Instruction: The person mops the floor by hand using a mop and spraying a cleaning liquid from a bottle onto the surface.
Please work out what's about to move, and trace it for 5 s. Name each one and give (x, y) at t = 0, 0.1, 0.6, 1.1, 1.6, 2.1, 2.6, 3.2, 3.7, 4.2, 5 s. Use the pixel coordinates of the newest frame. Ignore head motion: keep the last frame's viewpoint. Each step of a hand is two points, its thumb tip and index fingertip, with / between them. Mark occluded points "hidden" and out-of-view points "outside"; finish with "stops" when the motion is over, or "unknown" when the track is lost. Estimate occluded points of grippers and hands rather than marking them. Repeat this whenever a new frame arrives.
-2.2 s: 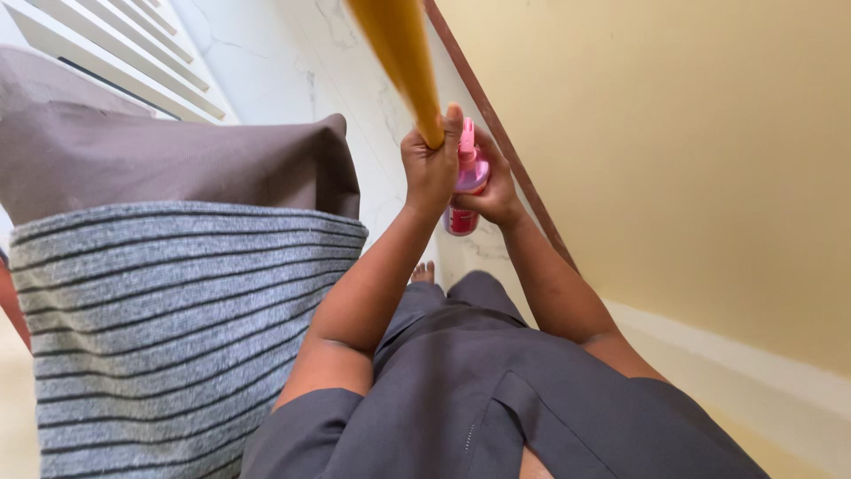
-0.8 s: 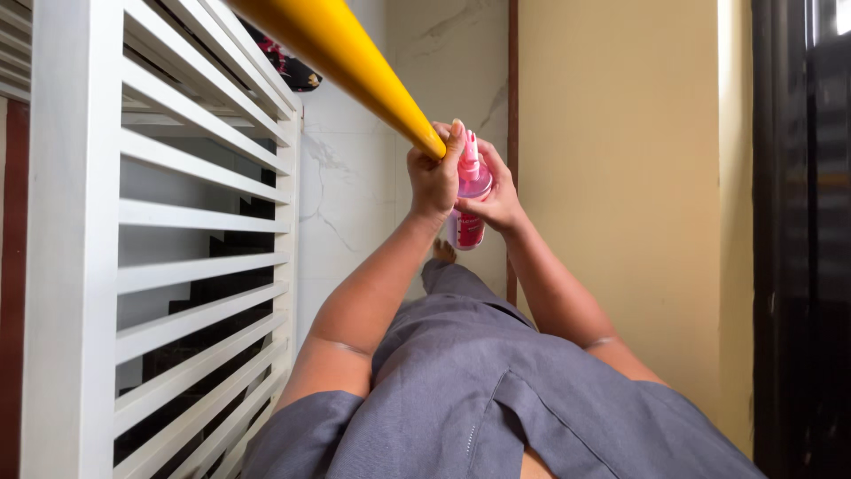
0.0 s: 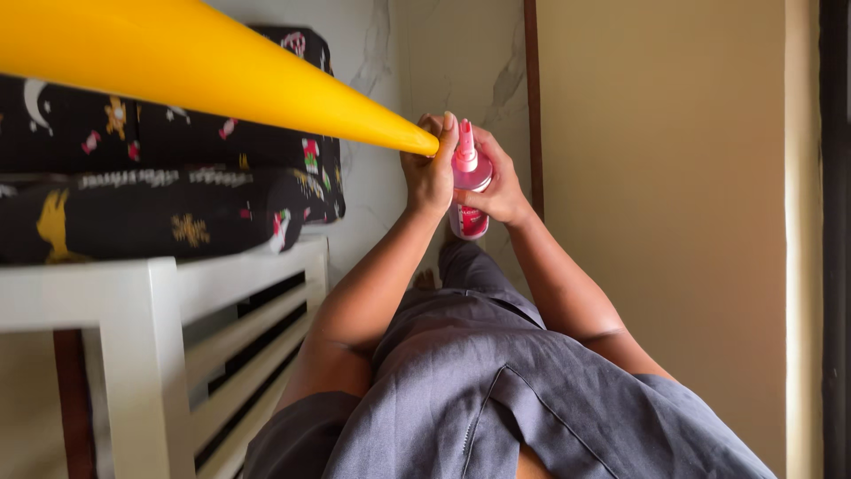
string mop with yellow and purple handle: (422, 142) (418, 85) outside outside outside outside outside outside outside outside outside
pink spray bottle: (469, 185) (464, 137) outside outside outside outside outside outside outside outside outside
left hand: (452, 121)/(446, 149) (448, 63)/(442, 94) outside outside outside outside outside outside outside outside outside
right hand: (450, 195)/(460, 129) (446, 150)/(455, 83) outside outside outside outside outside outside outside outside outside

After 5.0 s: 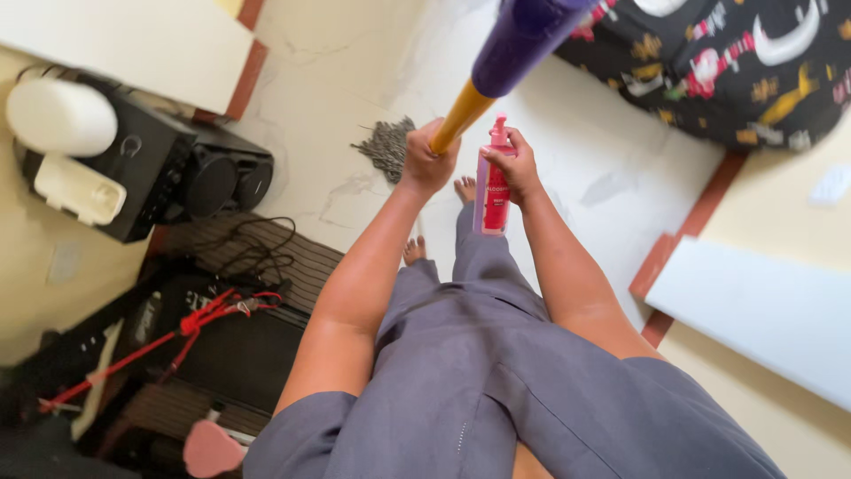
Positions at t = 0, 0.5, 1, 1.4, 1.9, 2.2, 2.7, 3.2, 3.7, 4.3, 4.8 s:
string mop with yellow and purple handle: (443, 138) (539, 221) (573, 262) (566, 291) (532, 323) (532, 329) (520, 297) (499, 241) (540, 125) outside outside
pink spray bottle: (495, 186) (562, 264) (609, 321) (548, 343) (536, 391) (547, 409) (467, 366) (510, 312) (601, 192) outside outside
left hand: (459, 132)/(453, 142) (563, 217)/(535, 222) (593, 261)/(566, 261) (584, 295)/(559, 289) (548, 328)/(527, 318) (547, 333)/(526, 324) (533, 293)/(515, 295) (507, 243)/(492, 243) (551, 128)/(557, 116) outside outside
right hand: (484, 151)/(493, 130) (586, 228)/(600, 221) (636, 293)/(651, 287) (565, 315)/(578, 301) (569, 379)/(581, 384) (582, 398)/(590, 400) (466, 335)/(477, 326) (514, 285)/(537, 265) (600, 162)/(628, 138) outside outside

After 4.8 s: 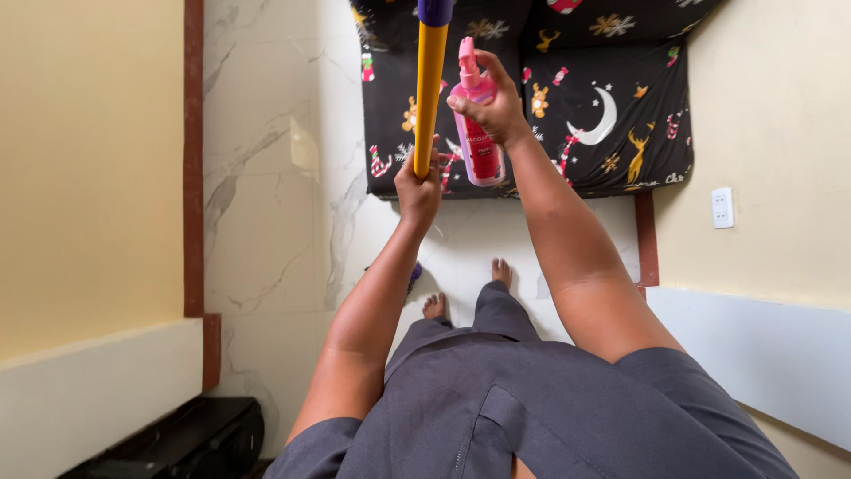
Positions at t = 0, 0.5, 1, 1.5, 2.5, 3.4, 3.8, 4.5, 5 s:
string mop with yellow and purple handle: (422, 164) (507, 96) (573, 78) (569, 91) (402, 225) (437, 402) outside outside outside
pink spray bottle: (477, 128) (561, 59) (680, 51) (623, 162) (447, 165) (510, 397) outside outside outside
left hand: (436, 154)/(436, 134) (521, 86)/(523, 78) (587, 72)/(587, 61) (579, 85)/(583, 77) (422, 206)/(425, 208) (468, 409)/(453, 403) outside outside outside
right hand: (449, 103)/(464, 66) (546, 24)/outside outside (633, 115)/(644, 115) (419, 148)/(430, 111) (493, 415)/(505, 348) outside outside outside

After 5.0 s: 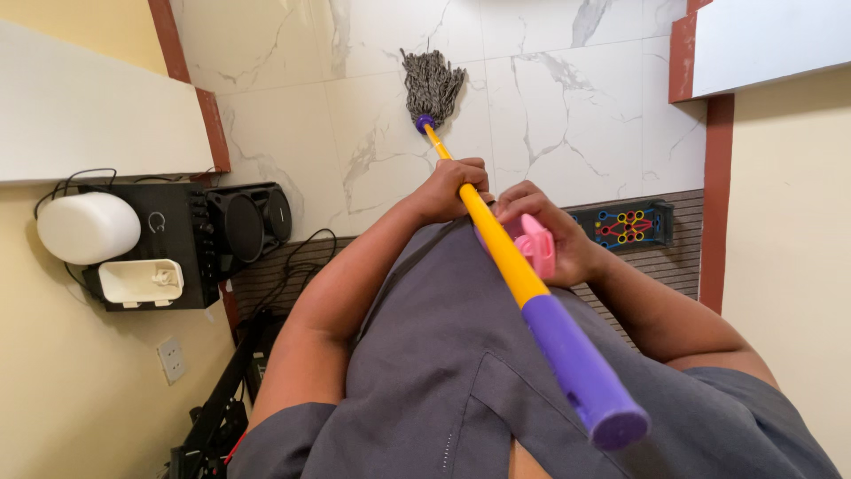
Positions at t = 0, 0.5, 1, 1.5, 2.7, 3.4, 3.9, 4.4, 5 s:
string mop with yellow and purple handle: (471, 197) (542, 190) (687, 184) (771, 71) outside outside outside outside outside
pink spray bottle: (527, 247) (557, 255) (744, 30) stops
left hand: (486, 200)/(475, 196) (553, 192)/(550, 188) (628, 189)/(666, 184) (685, 117)/(740, 102) outside outside outside outside outside
right hand: (521, 269)/(510, 220) (567, 280)/(561, 218) outside outside outside outside outside outside outside

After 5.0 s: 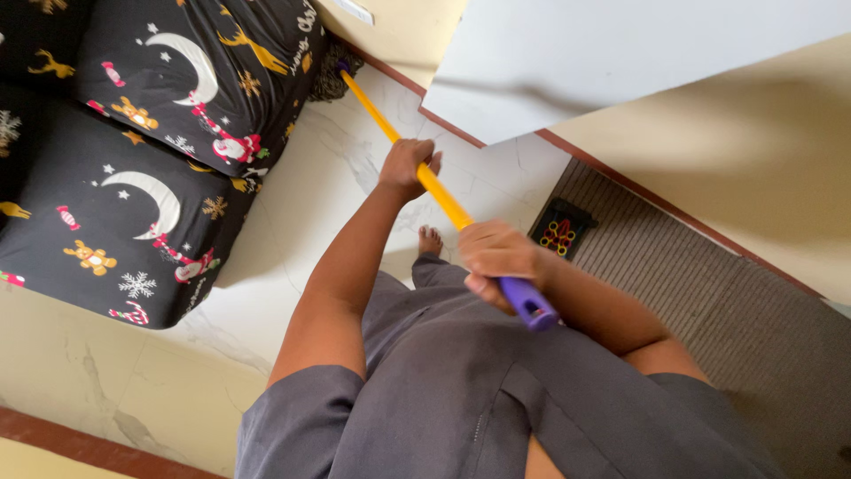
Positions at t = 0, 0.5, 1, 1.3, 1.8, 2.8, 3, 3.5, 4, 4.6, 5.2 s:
string mop with yellow and purple handle: (427, 176) (488, 184) (519, 196) (445, 165) (484, 263) (445, 376) (469, 353) outside (480, 400) (528, 363) (525, 395)
left hand: (441, 156)/(425, 164) (493, 171)/(480, 176) (524, 184)/(507, 192) (446, 157)/(436, 163) (503, 256)/(483, 258) (453, 346)/(451, 336) (459, 335)/(477, 321) (428, 474)/(414, 456) (478, 357)/(472, 345) (517, 333)/(508, 324) (509, 367)/(500, 356)
right hand: (457, 298)/(489, 294) (555, 292)/(574, 287) (604, 323)/(633, 312) (496, 261)/(524, 262) (533, 441)/(558, 413) outside (434, 431)/(428, 445) outside outside (508, 476)/outside outside

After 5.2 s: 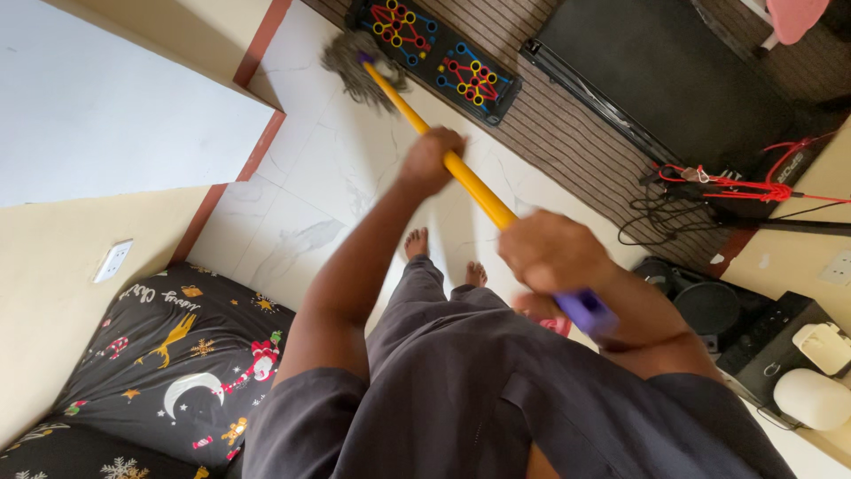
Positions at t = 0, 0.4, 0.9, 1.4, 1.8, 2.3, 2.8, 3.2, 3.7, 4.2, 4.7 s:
string mop with yellow and purple handle: (453, 164) (486, 199) (411, 209) (586, 345) (542, 290) (667, 417) (489, 345) (589, 476) (514, 403) outside (486, 426)
left hand: (465, 148)/(452, 158) (500, 184)/(477, 191) (415, 175)/(405, 186) (574, 291)/(553, 296) (525, 241)/(514, 244) (647, 362)/(630, 365) (481, 292)/(474, 296) (585, 412)/(567, 410) (507, 337)/(496, 344) (609, 418)/(588, 416) (466, 370)/(463, 370)
right hand: (509, 304)/(538, 288) (605, 307)/(620, 312) (477, 305)/(503, 311) outside (616, 405)/(642, 419) outside (571, 459)/(588, 470) outside outside outside outside

